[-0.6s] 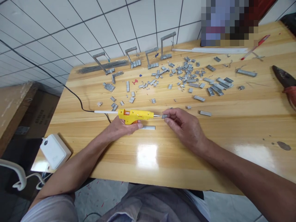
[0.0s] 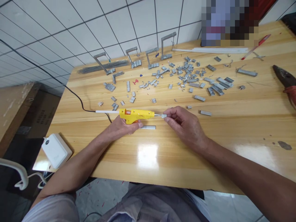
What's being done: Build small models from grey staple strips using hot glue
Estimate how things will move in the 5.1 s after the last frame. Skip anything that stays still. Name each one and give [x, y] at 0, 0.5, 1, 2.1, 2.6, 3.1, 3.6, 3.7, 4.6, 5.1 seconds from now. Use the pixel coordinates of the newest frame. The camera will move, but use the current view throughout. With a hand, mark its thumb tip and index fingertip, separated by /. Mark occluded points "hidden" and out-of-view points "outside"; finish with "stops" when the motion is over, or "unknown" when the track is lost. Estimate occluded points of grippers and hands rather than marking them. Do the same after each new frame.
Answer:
yellow hot glue gun: [135, 115] [135, 115] [135, 115] [135, 116] [135, 116] [134, 117] [133, 114] [130, 110] stops
small grey staple piece: [164, 116] [164, 116] [164, 115] [164, 115] [164, 115] [166, 113] [165, 113] [166, 113] [159, 107] [157, 111]
left hand: [143, 126]/[136, 127] [144, 126]/[137, 126] [144, 126]/[137, 126] [143, 126]/[134, 128] [143, 126]/[137, 127] [140, 128]/[137, 129] [140, 123]/[137, 124] [137, 119]/[137, 119] [137, 121]/[132, 121] [137, 121]/[130, 124]
right hand: [167, 118]/[164, 116] [167, 117]/[164, 116] [166, 117]/[164, 116] [166, 117]/[164, 116] [167, 117]/[165, 115] [167, 115]/[166, 112] [167, 115]/[166, 113] [167, 115]/[166, 113] [158, 109]/[160, 107] [156, 112]/[158, 111]

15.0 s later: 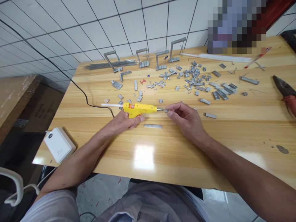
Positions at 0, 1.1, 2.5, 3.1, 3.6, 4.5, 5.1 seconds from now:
yellow hot glue gun: [138, 109] [139, 110] [139, 111] [139, 111] [139, 111] [135, 106] [131, 103]
left hand: [145, 119]/[136, 123] [146, 120]/[138, 123] [146, 120]/[138, 123] [146, 120]/[137, 123] [146, 120]/[137, 123] [144, 115]/[139, 119] [140, 110]/[135, 112]

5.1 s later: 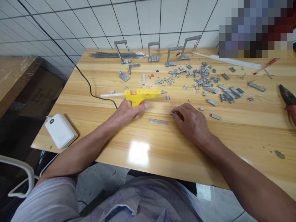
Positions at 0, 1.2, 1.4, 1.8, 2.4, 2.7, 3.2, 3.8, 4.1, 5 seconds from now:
yellow hot glue gun: [141, 96] [99, 75] stops
small grey staple piece: [172, 113] [173, 116] [175, 122] [171, 123] [170, 124] stops
left hand: [149, 104]/[143, 106] [146, 99]/[146, 100] [164, 125]/[164, 120] [163, 123]/[165, 123] [164, 123]/[166, 123] stops
right hand: [176, 114]/[172, 113] [176, 117]/[174, 117] [179, 123]/[176, 123] [175, 124]/[172, 124] stops

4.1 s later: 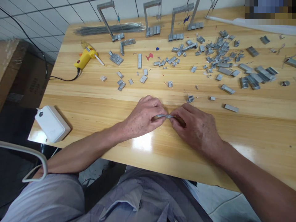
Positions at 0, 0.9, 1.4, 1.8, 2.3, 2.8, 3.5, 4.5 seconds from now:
left hand: [165, 116]/[165, 118] [165, 116]/[166, 118] [164, 116]/[165, 118] [164, 116]/[166, 117] [170, 118]/[166, 117] [171, 122]/[168, 114] [169, 119]/[169, 114] [169, 117]/[168, 117]

